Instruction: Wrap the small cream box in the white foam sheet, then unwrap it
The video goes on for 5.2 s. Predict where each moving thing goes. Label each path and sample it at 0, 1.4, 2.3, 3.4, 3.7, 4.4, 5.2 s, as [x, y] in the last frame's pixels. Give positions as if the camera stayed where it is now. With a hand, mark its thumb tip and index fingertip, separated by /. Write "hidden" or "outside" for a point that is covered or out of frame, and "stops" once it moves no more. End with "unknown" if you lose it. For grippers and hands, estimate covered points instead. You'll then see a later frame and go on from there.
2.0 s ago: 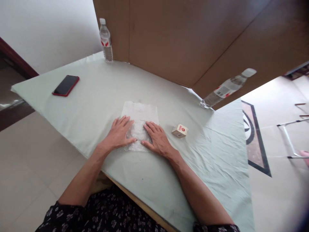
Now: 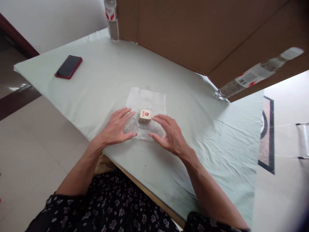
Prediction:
white foam sheet: [145, 113] [147, 108] [144, 107] [147, 106] [147, 106] [152, 108] [153, 110]
left hand: [135, 133]/[136, 113] [145, 116]/[140, 119] [128, 116]/[129, 110] [136, 118]/[134, 118] [139, 116]/[136, 115] [144, 118]/[145, 119] [145, 119]/[148, 118]
right hand: [149, 133]/[149, 118] [152, 115]/[152, 117] [145, 121]/[142, 120] [147, 120]/[141, 120] [147, 120]/[142, 120] [158, 121]/[153, 121] [156, 117]/[168, 107]

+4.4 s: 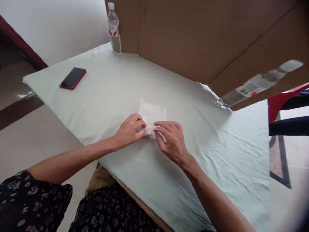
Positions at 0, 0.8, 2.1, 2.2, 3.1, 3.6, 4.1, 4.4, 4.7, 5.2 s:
white foam sheet: [152, 119] [153, 120] [146, 116] [147, 115] [147, 118] [147, 118] [148, 117] [150, 119] [149, 126] [147, 134]
left hand: [144, 128]/[146, 129] [145, 130]/[148, 128] [146, 128]/[146, 123] [147, 127]/[147, 125] [146, 129]/[152, 120] [145, 129]/[153, 123] [145, 128]/[151, 124] [145, 128]/[146, 121] [145, 128]/[145, 115] [139, 139]/[148, 126]
right hand: [159, 132]/[153, 132] [157, 127]/[169, 117] [148, 136]/[149, 117] [149, 137]/[149, 117] [153, 123]/[147, 122] [155, 115]/[155, 113] [147, 110]/[148, 111] [149, 113]/[149, 114] [149, 125]/[147, 126] [149, 139]/[144, 131]

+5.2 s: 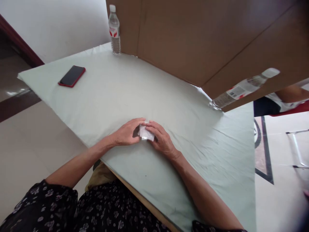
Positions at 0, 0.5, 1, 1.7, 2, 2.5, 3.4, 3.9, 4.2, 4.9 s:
white foam sheet: [146, 132] [147, 128] [147, 124] [147, 125] [147, 125] [145, 126] stops
left hand: [139, 136]/[147, 125] [145, 123]/[141, 127] [148, 130]/[148, 115] [147, 130]/[146, 113] [147, 130]/[147, 113] [146, 127]/[145, 114] [145, 124]/[147, 122] [143, 122]/[145, 123] [143, 122]/[144, 124] [141, 122]/[144, 117]
right hand: [149, 136]/[143, 129] [150, 125]/[147, 126] [147, 129]/[150, 115] [144, 132]/[146, 117] [150, 126]/[153, 114] [145, 129]/[150, 116] [150, 123]/[147, 117] [155, 129]/[156, 118] [144, 135]/[141, 125] [143, 135]/[147, 116]

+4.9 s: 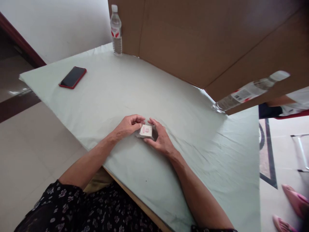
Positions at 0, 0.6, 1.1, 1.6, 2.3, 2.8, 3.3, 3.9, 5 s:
small cream box: [146, 131] [146, 130] [146, 129] [145, 127] [143, 125] [146, 129] [144, 136] [142, 139] [147, 127]
white foam sheet: [146, 131] [146, 130] [146, 130] [145, 127] [143, 126] [147, 126] [146, 126] [145, 130] [149, 117]
left hand: [141, 125]/[145, 120] [136, 127]/[136, 116] [114, 145]/[113, 135] [140, 133]/[144, 112] [140, 132]/[144, 113] [143, 135]/[146, 111] [141, 124]/[142, 121] [138, 121]/[141, 117] [127, 116]/[127, 111]
right hand: [144, 139]/[148, 119] [146, 140]/[150, 121] [144, 139]/[150, 118] [149, 132]/[152, 117] [149, 123]/[147, 128] [154, 109]/[152, 113] [156, 102]/[154, 105] [154, 117]/[154, 123] [167, 113]/[168, 108]

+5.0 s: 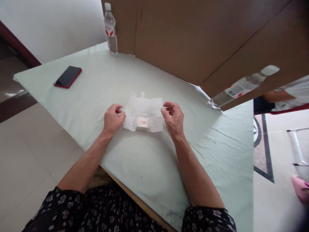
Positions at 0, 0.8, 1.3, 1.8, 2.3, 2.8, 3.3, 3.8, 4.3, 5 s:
small cream box: [143, 123] [143, 123] [171, 117] [181, 122] [181, 122] [163, 116] [142, 119] [143, 119] [143, 119] [140, 129]
white foam sheet: [143, 114] [142, 122] [142, 122] [142, 122] [142, 122] [142, 122] [142, 122] [142, 122] [142, 112] [142, 119]
left hand: [122, 113]/[122, 109] [133, 123]/[134, 117] [137, 136]/[137, 115] [137, 136]/[138, 116] [134, 130]/[134, 117] [134, 131]/[134, 113] [134, 131]/[135, 113] [131, 124]/[134, 112] [137, 128]/[138, 121] [138, 125]/[136, 128]
right hand: [162, 109]/[163, 104] [152, 133]/[149, 128] [167, 121]/[170, 111] [152, 128]/[150, 120] [156, 120]/[157, 112] [160, 121]/[164, 107] [144, 124]/[143, 112] [143, 138]/[144, 130] [149, 124]/[147, 125] [144, 127]/[145, 128]

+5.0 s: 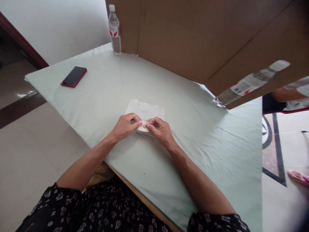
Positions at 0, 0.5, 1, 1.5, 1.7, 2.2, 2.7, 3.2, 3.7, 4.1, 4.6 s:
white foam sheet: [144, 116] [144, 118] [143, 117] [142, 117] [143, 117] [147, 116] [150, 118] [151, 120] [149, 119] [149, 118] [146, 115]
left hand: [140, 123]/[139, 125] [142, 124]/[139, 126] [131, 123]/[131, 120] [127, 125]/[122, 120] [132, 125]/[128, 124] [135, 123]/[132, 122] [140, 128]/[142, 127] [142, 128]/[143, 127] [143, 129]/[143, 127] [143, 129]/[143, 128] [143, 130]/[146, 127]
right hand: [146, 124]/[147, 125] [155, 124]/[151, 122] [142, 130]/[139, 129] [141, 128]/[139, 128] [140, 128]/[138, 128] [140, 129]/[138, 126] [147, 132]/[144, 128] [157, 131]/[166, 120] [154, 127]/[162, 112] [150, 123]/[158, 111] [149, 131]/[152, 114]

